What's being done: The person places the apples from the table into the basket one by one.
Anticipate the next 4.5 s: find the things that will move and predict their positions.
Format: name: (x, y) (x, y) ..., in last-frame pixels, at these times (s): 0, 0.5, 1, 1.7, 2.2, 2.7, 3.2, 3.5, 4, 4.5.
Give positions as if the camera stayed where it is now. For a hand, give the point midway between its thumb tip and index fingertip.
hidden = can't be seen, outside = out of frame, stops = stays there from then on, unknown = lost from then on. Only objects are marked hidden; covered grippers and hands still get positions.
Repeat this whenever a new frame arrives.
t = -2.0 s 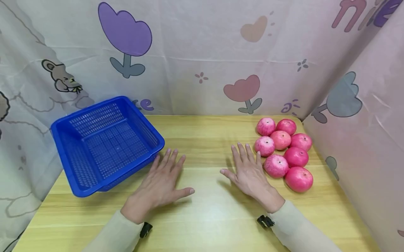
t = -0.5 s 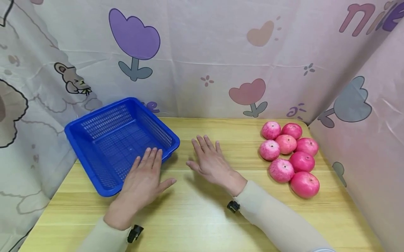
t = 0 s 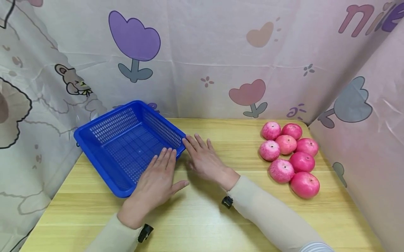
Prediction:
blue plastic basket: (131, 147) (137, 147) (154, 143) (166, 145) (180, 146) (194, 145) (194, 144) (196, 144) (200, 146) (201, 146)
left hand: (176, 168) (177, 170) (175, 172) (200, 176) (180, 168) (159, 160) (159, 159) (163, 161) (168, 165) (162, 158)
right hand: (181, 151) (190, 150) (204, 140) (208, 138) (221, 134) (231, 129) (230, 138) (232, 144) (236, 148) (238, 148)

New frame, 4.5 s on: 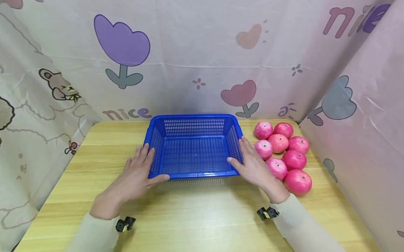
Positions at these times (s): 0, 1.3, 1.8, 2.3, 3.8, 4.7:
right hand: (231, 148) (231, 150) (231, 149) (232, 149) (271, 153) (272, 165)

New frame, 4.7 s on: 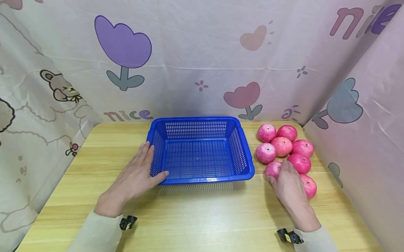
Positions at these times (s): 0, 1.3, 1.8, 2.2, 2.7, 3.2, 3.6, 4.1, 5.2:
mottled pink apple: (275, 172) (269, 170) (270, 157) (251, 139) (213, 123) (183, 123) (175, 134) (175, 144) (172, 143)
right hand: (275, 169) (267, 169) (269, 155) (250, 137) (208, 123) (176, 122) (168, 133) (167, 143) (165, 142)

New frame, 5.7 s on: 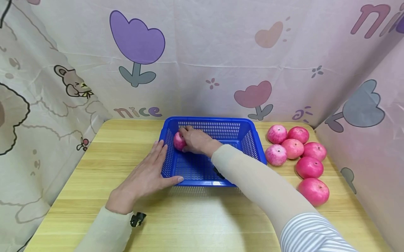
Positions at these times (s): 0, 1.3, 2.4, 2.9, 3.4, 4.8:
right hand: (175, 140) (175, 140) (182, 135) (192, 133) (216, 132) (302, 166)

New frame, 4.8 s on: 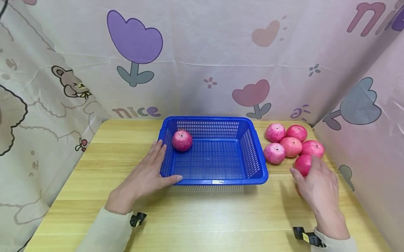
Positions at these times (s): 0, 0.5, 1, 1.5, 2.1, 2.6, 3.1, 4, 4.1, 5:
pinkish-red apple: hidden (309, 187) (300, 182) (291, 179) (293, 175) (279, 147) (242, 128) (213, 135) (212, 137) (209, 141)
right hand: (301, 164) (305, 185) (297, 179) (288, 174) (289, 170) (275, 142) (236, 125) (204, 134) (203, 135) (200, 141)

